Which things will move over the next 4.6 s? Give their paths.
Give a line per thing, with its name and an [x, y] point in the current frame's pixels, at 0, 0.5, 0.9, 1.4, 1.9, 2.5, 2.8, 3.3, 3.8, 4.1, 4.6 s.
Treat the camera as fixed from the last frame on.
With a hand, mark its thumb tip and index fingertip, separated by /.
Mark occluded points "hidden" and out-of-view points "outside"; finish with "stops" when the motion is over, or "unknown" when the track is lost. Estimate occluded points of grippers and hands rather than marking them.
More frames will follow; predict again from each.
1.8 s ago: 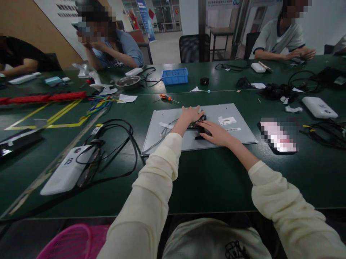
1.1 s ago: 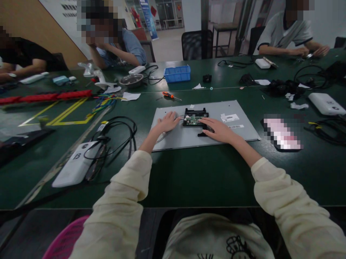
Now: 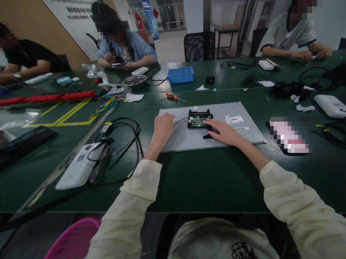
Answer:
grey LCD panel: [206, 127] [207, 127] [207, 131] [211, 137] [212, 138] [212, 138] [212, 138] [212, 138] [214, 141] stops
green circuit board in black bracket: [200, 120] [199, 121] [200, 125] [203, 132] [206, 134] [206, 135] [206, 137] stops
long silver tape strip: [168, 114] [171, 129] stops
left hand: [172, 121]/[176, 118] [182, 127]/[181, 115] [200, 145]/[197, 128] [204, 156]/[201, 136] [205, 158]/[205, 142] [201, 151]/[195, 129] [201, 156]/[196, 133] [202, 157]/[196, 135] [202, 158]/[195, 136] [203, 158]/[196, 136] [199, 157]/[192, 134]
right hand: [209, 133]/[203, 122] [208, 135]/[203, 123] [208, 145]/[204, 127] [211, 155]/[207, 134] [220, 161]/[212, 140] [219, 159]/[213, 135] [220, 164]/[212, 138] [225, 143]/[221, 129] [227, 142]/[229, 126] [227, 142]/[229, 125] [227, 139]/[226, 125]

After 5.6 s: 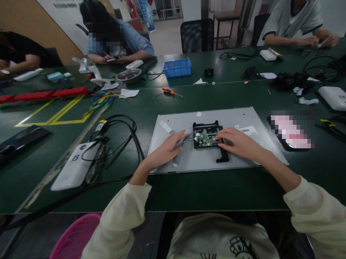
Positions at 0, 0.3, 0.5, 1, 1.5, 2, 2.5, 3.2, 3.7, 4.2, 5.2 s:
silver tape strip: [245, 128] [245, 128] [245, 128] [245, 128] [243, 129] [242, 129] [242, 130] hidden hidden [242, 130] [227, 138]
left hand: [180, 148]/[187, 130] [182, 148]/[187, 131] [186, 146]/[189, 132] [195, 157]/[193, 133] [195, 157]/[194, 134] [195, 158]/[192, 133] [192, 158]/[191, 132] [192, 165]/[191, 133] unknown
right hand: [221, 145]/[215, 140] [224, 140]/[218, 134] [237, 129]/[232, 123] [240, 131]/[236, 124] [238, 130]/[236, 129] [239, 131]/[236, 128] [239, 131]/[236, 130] [232, 138]/[232, 123] [231, 138]/[232, 123] [241, 132]/[236, 128] [231, 138]/[231, 138]

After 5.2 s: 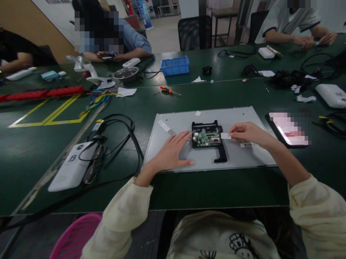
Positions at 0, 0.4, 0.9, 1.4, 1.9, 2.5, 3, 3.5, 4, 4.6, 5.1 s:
long silver tape strip: [165, 127] [165, 127] [165, 127] [165, 127] [166, 130] [175, 138] [183, 145] [184, 147] [183, 148] stops

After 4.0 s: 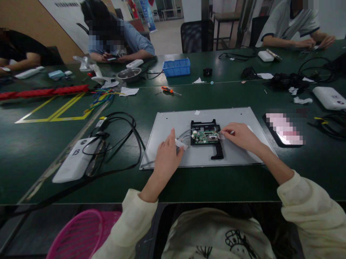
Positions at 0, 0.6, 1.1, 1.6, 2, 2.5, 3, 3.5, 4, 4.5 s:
small white tape piece: [197, 112] [197, 112] [197, 112] [197, 112] [196, 111] [200, 113] [203, 120] stops
left hand: [182, 147]/[174, 129] [190, 115]/[194, 107] [197, 113]/[200, 111] [197, 114]/[200, 111] [197, 113]/[198, 111] [199, 112]/[200, 113] [202, 121]/[201, 120] [202, 120]/[203, 119] [202, 115]/[203, 116] [198, 145]/[198, 143]

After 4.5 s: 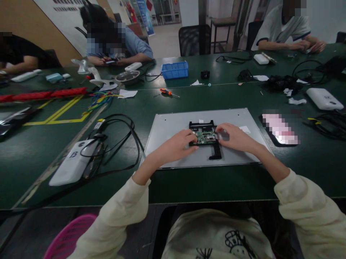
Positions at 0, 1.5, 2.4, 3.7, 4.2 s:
green circuit board in black bracket: [204, 135] [204, 135] [204, 136] [196, 131] [203, 137]
silver tape strip: [219, 137] [242, 129] stops
small white tape piece: [201, 121] hidden [202, 119] [194, 114] [194, 114]
left hand: [197, 146]/[197, 144] [200, 122]/[202, 120] [199, 123]/[202, 121] [179, 122]/[182, 121] [189, 126]/[194, 125]
right hand: [220, 141]/[217, 134] [203, 120]/[201, 122] [205, 118]/[203, 119] [228, 119]/[224, 119] [214, 135]/[208, 124]

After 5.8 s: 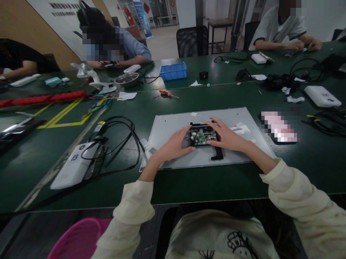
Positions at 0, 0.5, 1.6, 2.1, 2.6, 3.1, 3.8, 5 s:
silver tape strip: [243, 128] [243, 128] [221, 127] [218, 130] [217, 132] stops
grey cable harness: [173, 150] [173, 150] [173, 150] [173, 150] [173, 150] [173, 147] [179, 148] [181, 147]
left hand: [194, 148]/[192, 126] [199, 123]/[200, 114] [200, 129]/[201, 127] [194, 137]/[194, 120] [194, 149]/[197, 124] [174, 150]/[172, 144] [186, 164]/[187, 160] [189, 168]/[192, 164]
right hand: [211, 144]/[205, 122] [235, 121]/[231, 117] [224, 130]/[220, 127] [221, 133]/[218, 130] stops

